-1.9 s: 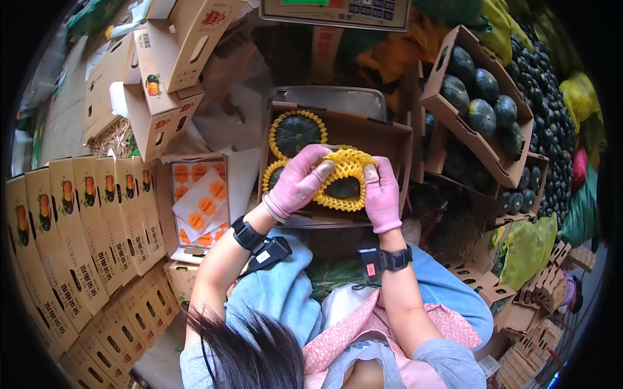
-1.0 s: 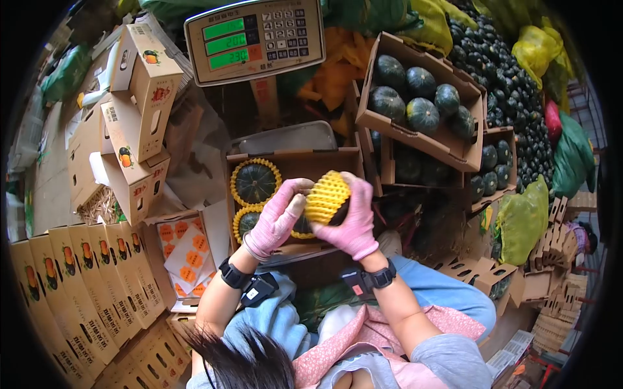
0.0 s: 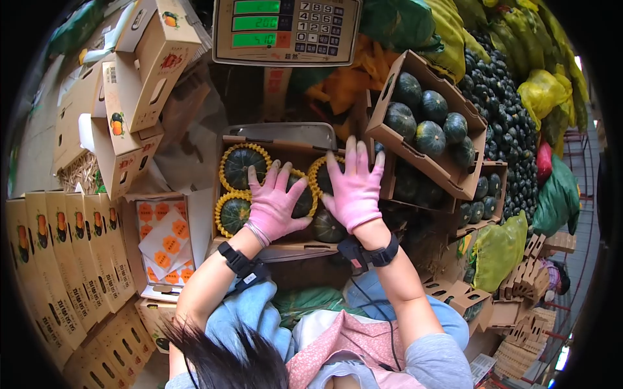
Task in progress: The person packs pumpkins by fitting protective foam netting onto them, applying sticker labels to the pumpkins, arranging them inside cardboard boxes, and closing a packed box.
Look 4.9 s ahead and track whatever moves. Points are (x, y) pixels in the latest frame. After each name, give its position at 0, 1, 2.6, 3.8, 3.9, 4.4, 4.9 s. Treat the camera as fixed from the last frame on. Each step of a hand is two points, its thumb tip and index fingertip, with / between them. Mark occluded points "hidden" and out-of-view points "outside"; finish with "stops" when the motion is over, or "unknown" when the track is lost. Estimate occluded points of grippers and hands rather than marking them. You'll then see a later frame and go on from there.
yellow foam net: (317, 175) (331, 161) stops
small green pumpkin: (328, 227) (328, 227) (328, 227) (287, 203) (284, 204) (283, 201) (341, 221)
yellow foam net: hidden (268, 242) (323, 265) (286, 183) (282, 183) (285, 178) (328, 218)
left hand: (307, 220)/(304, 178) (284, 253)/(273, 232) (326, 239)/(327, 245) (269, 173)/(268, 172) (265, 173)/(263, 167) (278, 221)/(275, 178) (302, 250)/(311, 224)
right hand: (327, 191)/(333, 151) (293, 287)/(293, 203) (360, 251)/(342, 248) (308, 174)/(311, 174) (311, 174)/(319, 173) (305, 211)/(302, 185) (329, 242)/(349, 191)

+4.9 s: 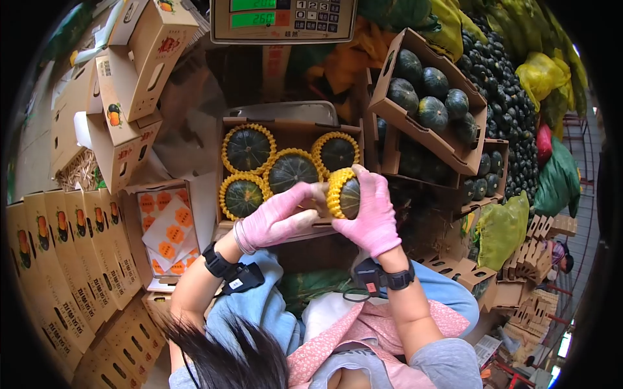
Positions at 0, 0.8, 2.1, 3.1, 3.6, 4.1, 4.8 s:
small green pumpkin: (350, 195) (332, 193) (330, 200) stops
yellow foam net: (338, 192) (320, 192) (301, 204) stops
yellow foam net: hidden hidden (329, 81) (273, 177) (264, 165) (292, 141) (300, 139)
left hand: (312, 227)/(320, 200) (292, 237)/(301, 238) (257, 188)/(249, 173) (248, 177)/(259, 170) (255, 165)/(246, 139) (296, 185)/(289, 139) (305, 173)/(301, 140)
right hand: (338, 219)/(356, 166) (323, 209)/(338, 166) (309, 102)/(316, 100) (298, 178)/(291, 164) (277, 168)/(284, 150) (300, 148)/(297, 126) (336, 108)/(339, 113)

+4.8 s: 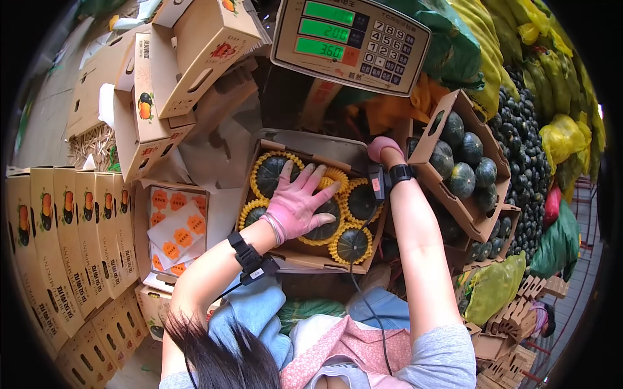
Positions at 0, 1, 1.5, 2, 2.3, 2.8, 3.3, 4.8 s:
yellow foam net: hidden (325, 146) (329, 218) (307, 239) (307, 226) (305, 255) (300, 248) (294, 248)
white sticker sheet: (178, 233) (178, 233) (178, 233) (178, 233) (178, 233) (178, 233) (178, 233) (239, 271)
left hand: (332, 215)/(335, 182) (312, 192)/(304, 175) (313, 227)/(310, 229) (289, 238)/(303, 221) (305, 233)/(313, 216) (175, 205)/(159, 182) (172, 249)/(152, 224) (201, 236)/(203, 240)
right hand: (370, 150)/(371, 154) (345, 192)/(341, 171) (325, 220)/(341, 212) (335, 238)/(328, 215) (318, 210)/(327, 195) (317, 262)/(319, 241) (314, 254)/(316, 240) (300, 273)/(288, 269)

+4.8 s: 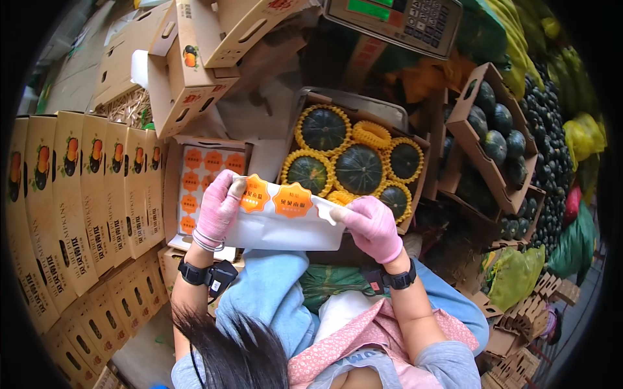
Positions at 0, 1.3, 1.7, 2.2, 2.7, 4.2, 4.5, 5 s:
white sticker sheet: (282, 216) (294, 215) (291, 221) (291, 222) (274, 208) (254, 111) stops
white sticker sheet: (207, 175) (207, 175) (207, 175) (207, 175) (207, 175) (215, 189) (189, 179) (207, 161)
orange sticker label: (292, 200) (313, 217) (311, 180) stops
orange sticker label: (253, 194) (280, 203) (262, 205) (257, 205) (273, 201) (322, 127) stops
left hand: (243, 181)/(244, 186) (271, 192)/(267, 189) (253, 194)/(249, 195) (248, 195)/(242, 194) (249, 212)/(238, 199) (198, 197)/(180, 185) (181, 190)/(175, 197) (235, 214)/(196, 175)
right hand: (345, 221)/(335, 213) (322, 223)/(327, 210) (316, 179)/(332, 165) (313, 198)/(315, 165) (298, 188)/(294, 177) (321, 143)/(323, 127) (270, 168)/(283, 129) (254, 185)/(254, 178)

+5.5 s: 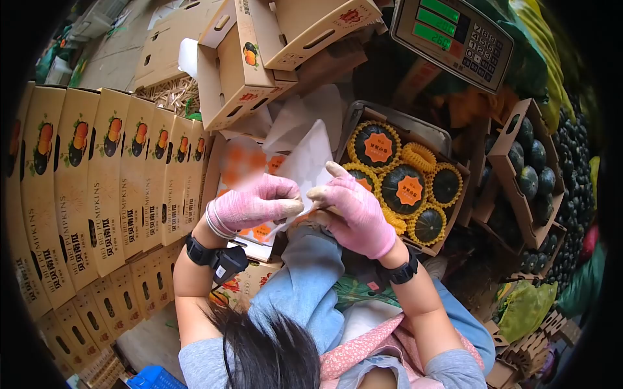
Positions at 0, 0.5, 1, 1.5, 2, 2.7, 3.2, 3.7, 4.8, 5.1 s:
white sticker sheet: (297, 180) (310, 238) (315, 246) (307, 248) (261, 222) (268, 218) stops
orange sticker label: hidden (364, 275) (449, 188) (449, 187) (449, 187) (449, 187) (449, 187) (449, 187) hidden hidden
orange sticker label: hidden hidden hidden hidden (351, 282) (434, 226) (431, 226) (430, 227) hidden hidden
printed cardboard box lid: hidden hidden hidden hidden hidden hidden hidden (159, 53) (412, 184) (409, 174)
left hand: (300, 210)/(296, 214) (284, 232)/(292, 223) (285, 241)/(295, 229) (296, 224)/(302, 230) (226, 168)/(222, 171) (366, 226)/(376, 191) (273, 97)/(229, 77) (133, 147)/(134, 125) (358, 101)/(352, 90) (378, 91)/(378, 104)
right hand: (317, 214)/(312, 201) (387, 256)/(391, 249) (448, 186)/(462, 170) (354, 245)/(355, 222) (380, 275)/(382, 261) (431, 226)/(446, 207) (427, 232)/(432, 222) (430, 232)/(430, 217) (474, 256)/(468, 230) (469, 239)/(459, 225)

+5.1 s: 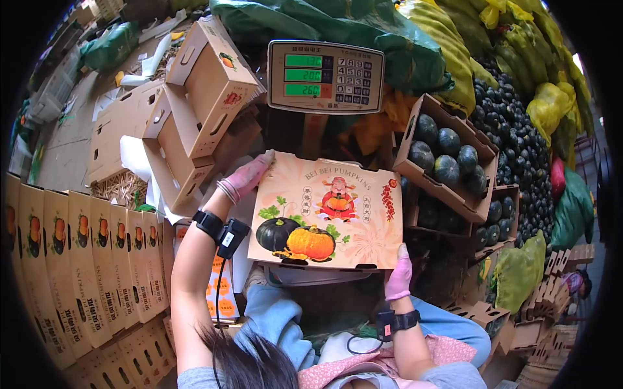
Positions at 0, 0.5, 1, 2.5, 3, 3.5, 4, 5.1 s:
printed cardboard box lid: (327, 212) (326, 237) (317, 242) (197, 292) (214, 360) (219, 354) hidden hidden
cardboard box of pumpkins: hidden (326, 246) (319, 249) (201, 297) (218, 363) (220, 356) hidden hidden
open cardboard box of bare pumpkins: (448, 158) (448, 158) (448, 158) (448, 158) (448, 158) (448, 158) (448, 158) (344, 236)
left hand: (274, 153)/(282, 162) (270, 188)/(270, 193) (254, 205)/(260, 205) (181, 346)/(180, 323) (172, 366)/(169, 359) (182, 336)/(167, 311) (271, 250)/(278, 218) (293, 276)/(286, 243)
right hand: (405, 246)/(393, 237) (398, 257)/(378, 260) (389, 259)/(372, 250) (244, 271)/(239, 240) (248, 337)/(237, 338) (344, 241)/(339, 237) (472, 207)/(494, 208) (407, 275)/(413, 251)

